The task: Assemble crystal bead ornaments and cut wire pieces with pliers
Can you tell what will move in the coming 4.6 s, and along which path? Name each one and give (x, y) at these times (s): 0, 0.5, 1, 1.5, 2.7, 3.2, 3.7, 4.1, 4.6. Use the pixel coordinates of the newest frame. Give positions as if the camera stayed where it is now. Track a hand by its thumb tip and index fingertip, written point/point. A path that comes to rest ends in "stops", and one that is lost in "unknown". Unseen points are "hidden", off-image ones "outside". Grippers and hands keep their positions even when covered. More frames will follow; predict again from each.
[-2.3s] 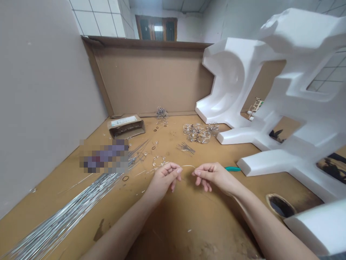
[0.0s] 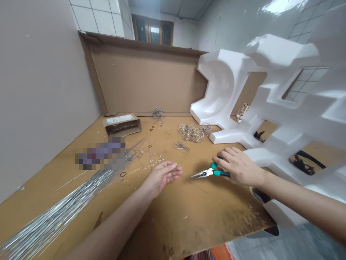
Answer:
green-handled needle-nose pliers: (213, 171) (210, 174) (210, 175) (222, 168) (222, 170) (221, 171) (201, 177) (204, 177) (202, 180)
left hand: (177, 165)/(175, 165) (177, 166)/(176, 166) (178, 165)/(177, 166) (178, 168)/(176, 171) (177, 170)/(172, 173) (179, 169)/(174, 173) (178, 171)/(174, 173) stops
right hand: (217, 169)/(214, 162) (217, 167)/(210, 163) (219, 170)/(212, 168) (233, 172)/(233, 172) (235, 172)/(224, 166) (226, 168)/(219, 160) (214, 169)/(203, 167) stops

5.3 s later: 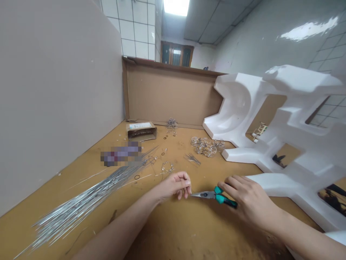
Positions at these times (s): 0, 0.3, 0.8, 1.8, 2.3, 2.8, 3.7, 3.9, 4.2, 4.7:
green-handled needle-nose pliers: (217, 195) (218, 204) (221, 198) (237, 191) stops
thin silver wire piece: (191, 194) (191, 193) (193, 189) (191, 183) (193, 184) (189, 171) (195, 175) (194, 176) (194, 179) (197, 181)
left hand: (193, 183)/(188, 185) (195, 185)/(191, 189) (192, 185)/(190, 188) (190, 194)/(191, 194) (191, 186)/(189, 185) (189, 178)/(186, 174) (185, 169)/(187, 168) (186, 169)/(188, 171) (188, 173)/(189, 172) (189, 185)/(194, 187)
right hand: (228, 198)/(221, 192) (226, 213)/(226, 213) (223, 203)/(226, 198) (200, 185)/(197, 185) (204, 190)/(199, 196) (215, 175)/(207, 174) (206, 180)/(199, 179) (207, 182)/(200, 181) (206, 181)/(200, 184) (202, 181)/(198, 186)

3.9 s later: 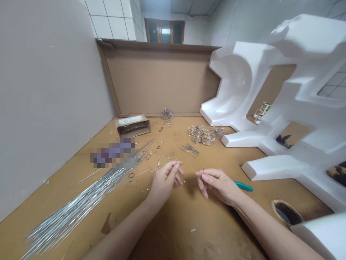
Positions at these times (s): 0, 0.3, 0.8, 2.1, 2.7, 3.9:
thin silver wire piece: (189, 171) (190, 174) (194, 175) (192, 178) stops
left hand: (180, 164)/(183, 165) (182, 168)/(184, 166) (184, 180)/(191, 181) (191, 184)/(195, 193) (189, 183)/(193, 191) (186, 170)/(186, 173)
right hand: (203, 176)/(196, 176) (201, 176)/(196, 180) (198, 176)/(195, 180) (199, 180)/(193, 179) (200, 179)/(193, 178) (205, 175)/(207, 184)

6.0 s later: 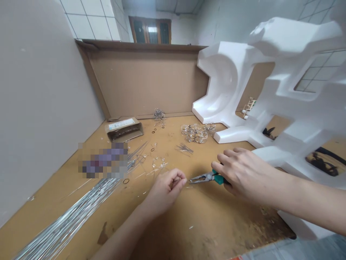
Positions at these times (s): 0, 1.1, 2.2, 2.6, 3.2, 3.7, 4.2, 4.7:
green-handled needle-nose pliers: (215, 177) (214, 178) (220, 183) (220, 184) (217, 184) (213, 183) (215, 181) (211, 191)
thin silver wire piece: (188, 182) (186, 181) (190, 183) (191, 186) (190, 183) (187, 182) (182, 171) (181, 169)
left hand: (184, 179)/(183, 185) (183, 178)/(184, 181) (184, 181)/(185, 184) (185, 182)/(185, 187) (186, 182)/(185, 188) (184, 180)/(183, 184) (177, 167)/(176, 175) (169, 164)/(174, 169)
right hand: (226, 175)/(224, 174) (225, 179)/(225, 178) (228, 185)/(228, 182) (229, 186)/(228, 182) (226, 185)/(226, 183) (226, 183)/(223, 183) (226, 185)/(226, 186) (222, 203)/(214, 201)

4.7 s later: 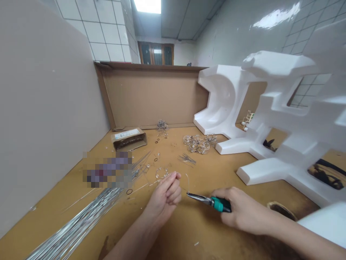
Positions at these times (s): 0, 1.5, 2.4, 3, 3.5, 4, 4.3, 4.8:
green-handled needle-nose pliers: (216, 203) (210, 183) (218, 179) (218, 179) (218, 179) (212, 183) (213, 184) (213, 166)
thin silver wire piece: (187, 179) (185, 188) (183, 168) (184, 190) (184, 189) (189, 184) (188, 186) (196, 175)
left hand: (175, 173)/(180, 179) (175, 173)/(179, 178) (177, 172)/(181, 178) (183, 176)/(182, 183) (182, 176)/(180, 181) (183, 177)/(179, 182) (182, 176)/(178, 180) (190, 157)/(187, 161)
right hand: (228, 216)/(220, 213) (209, 183)/(210, 181) (191, 175)/(187, 179) (190, 183)/(188, 189) (190, 182)/(188, 187) (224, 194)/(216, 177) (217, 200)/(216, 184) (221, 178)/(215, 175)

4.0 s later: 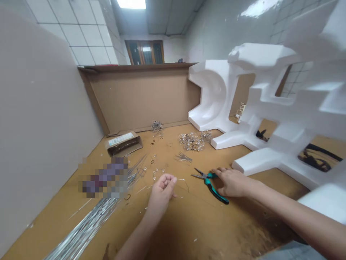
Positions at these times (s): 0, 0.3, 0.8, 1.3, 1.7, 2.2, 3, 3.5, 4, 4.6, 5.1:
green-handled needle-nose pliers: (209, 180) (209, 181) (208, 163) (215, 165) (209, 164) (209, 166) (214, 180) (208, 176) (201, 174) (209, 172) (215, 175)
thin silver wire piece: (185, 184) (185, 186) (190, 176) (188, 170) (187, 169) (185, 171) (184, 187) (184, 182) (180, 170) (183, 177) (185, 181)
left hand: (178, 178)/(175, 183) (178, 177)/(175, 181) (182, 158)/(181, 162) (184, 153)/(182, 157) (183, 153)/(182, 157) (183, 155)/(182, 158) (187, 172)/(186, 173) (185, 162)/(185, 167) (181, 155)/(181, 163) (184, 156)/(183, 161) (185, 158)/(183, 161)
right hand: (220, 189)/(212, 173) (214, 196)/(212, 180) (216, 174)/(211, 171) (229, 177)/(212, 177) (221, 177)/(206, 176) (222, 179)/(209, 178) (230, 188)/(212, 192) (223, 190)/(203, 190) (212, 190)/(195, 187) (224, 185)/(203, 182) (232, 183)/(208, 179)

